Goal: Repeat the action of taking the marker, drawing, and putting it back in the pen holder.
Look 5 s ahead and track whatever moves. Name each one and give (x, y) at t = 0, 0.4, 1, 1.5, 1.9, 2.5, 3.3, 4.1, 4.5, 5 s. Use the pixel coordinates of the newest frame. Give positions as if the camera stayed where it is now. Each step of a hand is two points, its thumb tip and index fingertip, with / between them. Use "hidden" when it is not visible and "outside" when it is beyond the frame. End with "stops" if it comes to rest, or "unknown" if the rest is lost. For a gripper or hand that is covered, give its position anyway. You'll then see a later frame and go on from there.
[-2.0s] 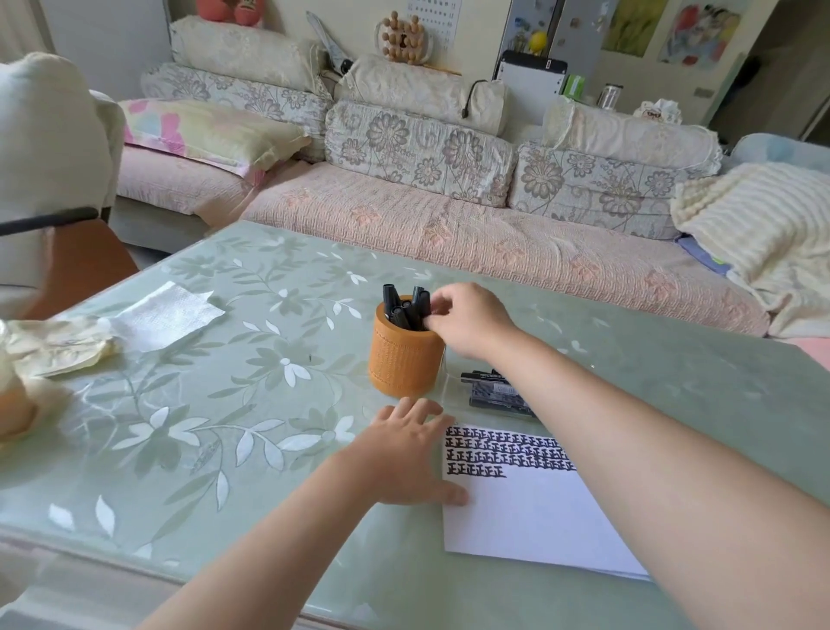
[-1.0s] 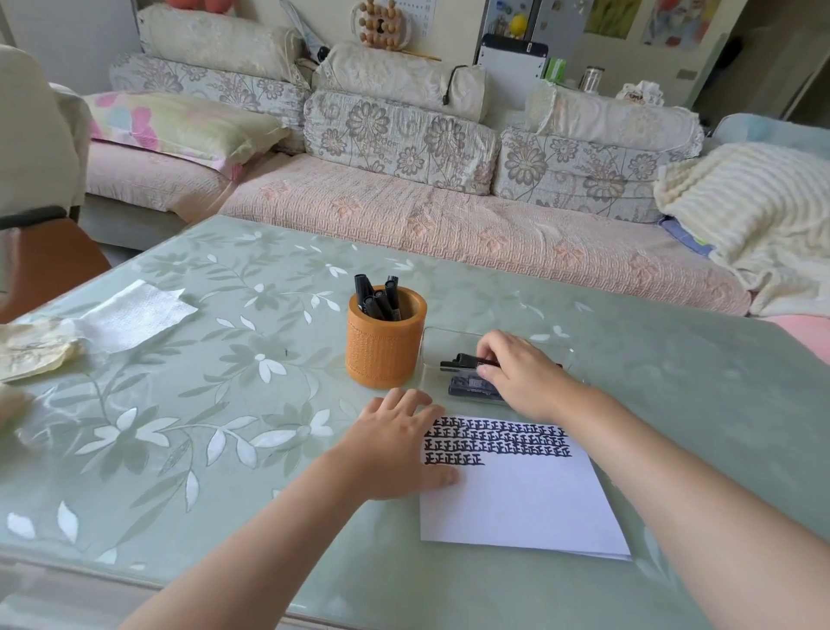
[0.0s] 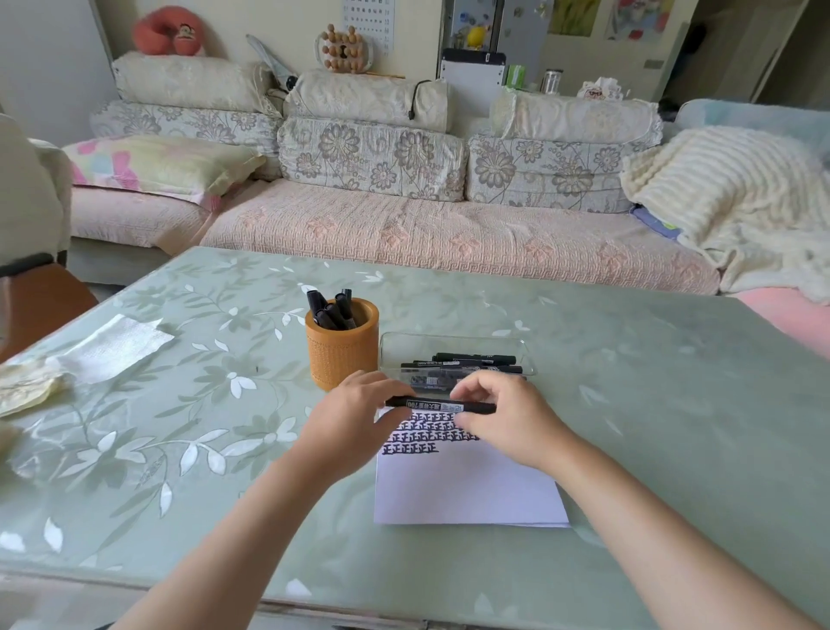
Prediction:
black marker: (441, 405) (469, 399) (453, 427) (458, 419) (458, 419) (476, 412) (485, 432) (483, 447) stops
black marker cap: hidden hidden hidden hidden (429, 417) (373, 401) stops
left hand: (408, 406)/(416, 394) (444, 421)/(439, 427) (431, 426)/(433, 417) (435, 420)/(421, 429) (425, 417)/(416, 427) (367, 398)/(371, 391) (435, 497)/(439, 488) stops
right hand: (457, 419)/(454, 403) (472, 372)/(463, 380) (449, 420)/(447, 430) (455, 421)/(445, 414) (450, 421)/(445, 415) (475, 418)/(454, 402) (458, 433)/(463, 427) (455, 447)/(474, 447) stops

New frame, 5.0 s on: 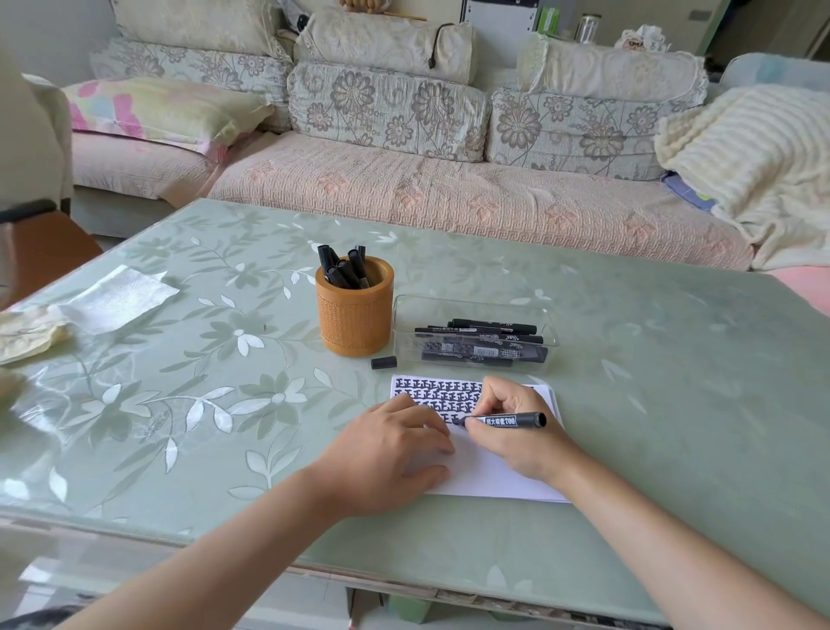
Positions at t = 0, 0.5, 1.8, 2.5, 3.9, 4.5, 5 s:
black marker: (503, 421) (506, 397) (471, 380) (457, 386) (381, 260) hidden hidden
black marker cap: (384, 362) (384, 362) (402, 368) (424, 381) hidden hidden hidden
left hand: (448, 467)/(452, 454) (446, 459)/(453, 446) (399, 374)/(403, 367) (427, 378)/(428, 381) (356, 266)/(341, 232) (349, 270)/(346, 239) (402, 335)/(409, 332)
right hand: (470, 421)/(490, 422) (470, 399)/(476, 394) (475, 387)/(463, 374) (445, 392)/(445, 386) (373, 268)/(374, 256) (363, 268)/(354, 235) (470, 309)/(451, 313)

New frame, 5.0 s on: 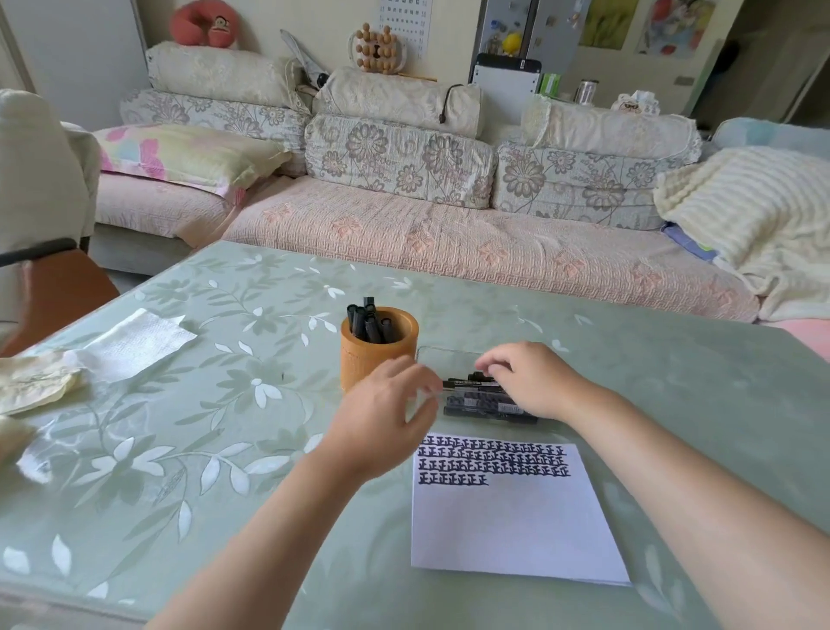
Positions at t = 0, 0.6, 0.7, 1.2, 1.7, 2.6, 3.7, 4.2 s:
black marker: hidden (474, 389) (472, 386) (463, 392) (460, 439) (517, 458) (512, 449) (525, 451)
black marker cap: hidden hidden hidden hidden hidden hidden (487, 443) (439, 423)
left hand: (431, 395)/(439, 391) (446, 464)/(443, 428) (445, 466)/(442, 428) (432, 445)/(427, 404) (424, 438)/(437, 427) (488, 459)/(509, 429) (488, 440)/(485, 441) (437, 421)/(445, 420)
right hand: (495, 365)/(474, 367) (462, 382)/(449, 375) (458, 382)/(451, 374) (451, 382)/(438, 380) (478, 457)/(470, 437) (515, 449)/(522, 482) (511, 450)/(497, 440) (524, 451)/(525, 471)

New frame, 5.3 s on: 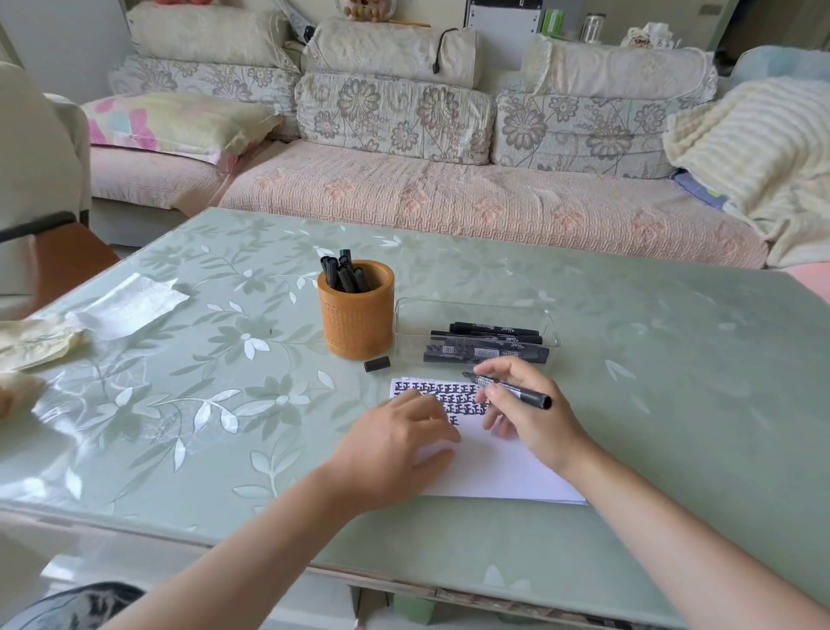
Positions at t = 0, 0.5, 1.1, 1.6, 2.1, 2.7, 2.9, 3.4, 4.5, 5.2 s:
black marker: (510, 390) (512, 412) (507, 418) (510, 415) (521, 406) (489, 395) (486, 399) (480, 375) (433, 378) (389, 236)
black marker cap: (377, 364) (377, 364) (377, 364) (377, 364) (377, 364) (377, 364) (375, 373) (411, 368) (403, 371) hidden
left hand: (452, 444)/(456, 441) (453, 462)/(456, 445) (455, 462)/(459, 441) (455, 460)/(458, 440) (454, 462)/(460, 440) (377, 376)/(384, 350) (373, 375)/(376, 362) (407, 370)/(415, 364) (401, 368)/(408, 371) (407, 398)/(399, 360)
right hand: (486, 389)/(478, 377) (473, 412)/(494, 416) (473, 415)/(490, 419) (474, 416)/(491, 420) (484, 408)/(499, 412) (490, 390)/(461, 359) (481, 384)/(457, 374) (480, 382)/(473, 367) (434, 375)/(429, 379) (384, 235)/(387, 233)

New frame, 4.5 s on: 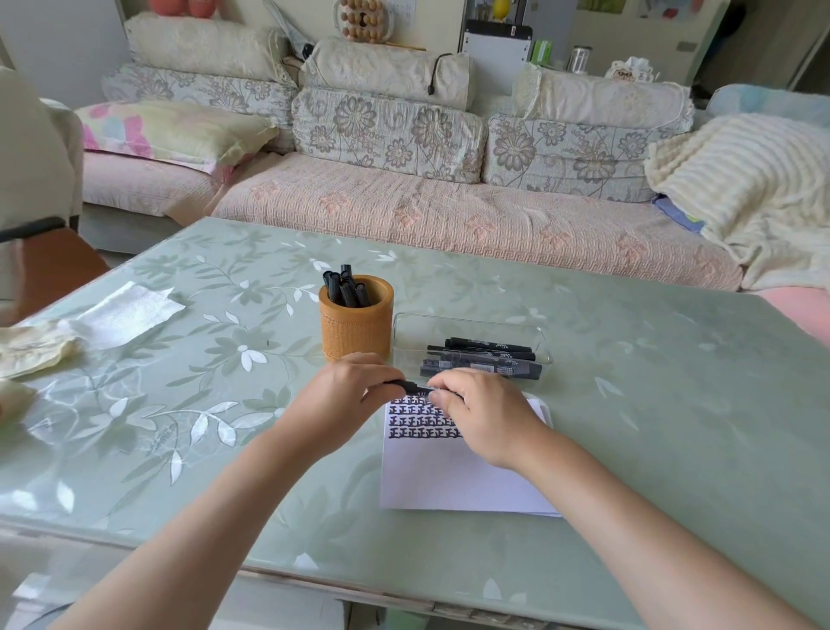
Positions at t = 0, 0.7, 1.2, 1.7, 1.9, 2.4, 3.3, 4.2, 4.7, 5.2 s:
black marker: (433, 392) (392, 254) (365, 290) hidden hidden hidden hidden hidden hidden hidden
black marker: hidden hidden hidden hidden (467, 345) (457, 348) (458, 396) (493, 385) (494, 405) (487, 402)
left hand: (402, 383)/(408, 385) (406, 412)/(397, 374) (383, 393)/(396, 381) (396, 396)/(402, 379) (397, 397)/(403, 380) (398, 398)/(404, 380) (433, 394)/(444, 389) (463, 365)/(468, 342) (479, 398)/(473, 398) (472, 394)/(460, 400)
right hand: (433, 389)/(428, 394) (388, 253)/(391, 251) (369, 292)/(371, 291) (464, 349)/(460, 348) (470, 355)/(464, 352) (451, 344)/(450, 344) (458, 408)/(458, 391) (496, 381)/(488, 389) (494, 406)/(515, 425) (484, 400)/(489, 419)

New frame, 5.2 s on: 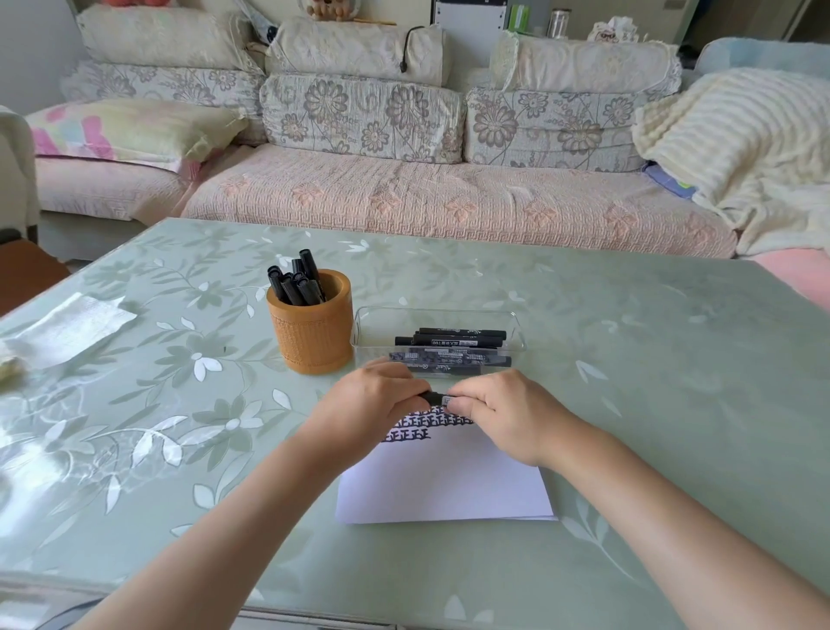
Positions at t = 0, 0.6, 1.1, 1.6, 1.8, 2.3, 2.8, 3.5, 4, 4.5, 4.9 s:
black marker: (450, 400) (435, 404) (455, 389) (463, 408) (480, 406) (481, 426) (478, 432) (482, 430) (491, 423) (464, 387) (440, 391)
black marker cap: (431, 397) (414, 402) (327, 386) (335, 385) stops
left hand: (431, 393)/(422, 399) (414, 399)/(411, 401) (326, 383)/(333, 368) (347, 381)/(354, 370) (399, 436)/(407, 432) (415, 482)/(419, 475) (415, 483)/(422, 472) (417, 480)/(423, 470) (417, 482)/(425, 469) (336, 388)/(344, 370) (330, 383)/(331, 374)
right hand: (447, 398)/(453, 417) (435, 401)/(465, 416) (461, 392)/(439, 366) (474, 419)/(429, 387) (452, 398)/(443, 405) (443, 428)/(462, 431) (446, 433)/(466, 436) (446, 432)/(466, 436) (454, 428)/(469, 429) (454, 395)/(424, 370) (441, 384)/(431, 388)

